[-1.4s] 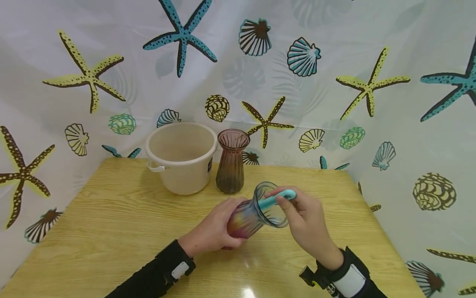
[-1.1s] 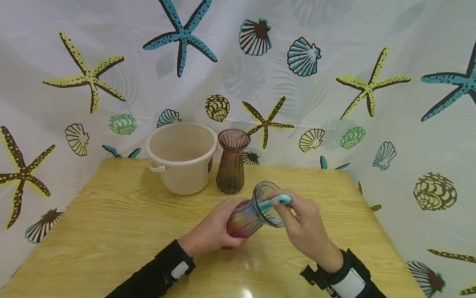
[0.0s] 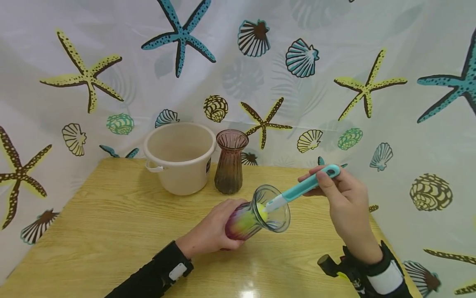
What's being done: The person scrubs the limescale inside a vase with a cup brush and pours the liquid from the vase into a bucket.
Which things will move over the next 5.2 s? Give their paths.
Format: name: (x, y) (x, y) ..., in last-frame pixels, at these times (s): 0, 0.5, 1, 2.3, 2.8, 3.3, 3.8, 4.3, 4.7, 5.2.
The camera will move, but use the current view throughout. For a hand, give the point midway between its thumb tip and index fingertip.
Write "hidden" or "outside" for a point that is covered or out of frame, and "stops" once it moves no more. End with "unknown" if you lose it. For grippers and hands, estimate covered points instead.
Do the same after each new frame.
teal cup brush with yellow sponge: (281, 200) (262, 212) (265, 210) (262, 212) (276, 205) (261, 211) (263, 210) (267, 207) (283, 199) (263, 213)
right hand: (310, 172) (278, 191) (281, 193) (279, 196) (297, 187) (275, 196) (278, 193) (292, 184) (313, 172) (277, 196)

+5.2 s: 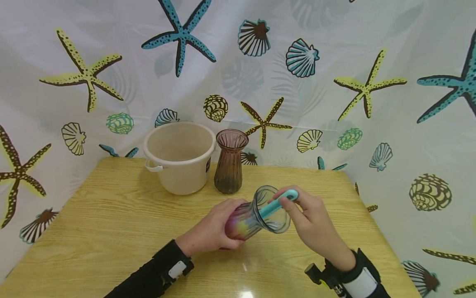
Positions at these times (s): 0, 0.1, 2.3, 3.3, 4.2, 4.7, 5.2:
blue and pink glass vase: (253, 217) (251, 215) (248, 212) (247, 211) (247, 211) (240, 210) (221, 194)
teal cup brush with yellow sponge: (263, 213) (259, 216) hidden (295, 224) (289, 251) (290, 255) (290, 255)
left hand: (247, 218) (246, 217) (244, 216) (243, 216) (243, 215) (239, 210) (225, 191)

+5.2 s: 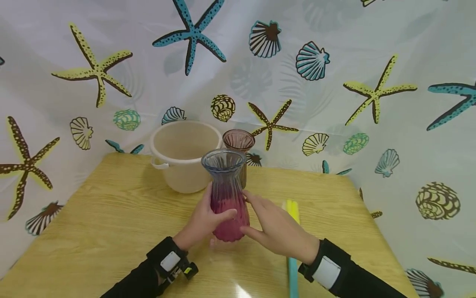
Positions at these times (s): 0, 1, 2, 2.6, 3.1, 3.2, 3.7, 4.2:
blue and pink glass vase: (227, 195) (210, 161) (214, 152) (221, 152) (261, 163) (268, 164) (277, 166) (269, 166)
left hand: (232, 191) (218, 156) (217, 142) (231, 147) (263, 161) (269, 164) (277, 168) (268, 166)
right hand: (243, 206) (227, 166) (216, 146) (236, 154) (275, 174) (279, 175) (282, 172) (277, 171)

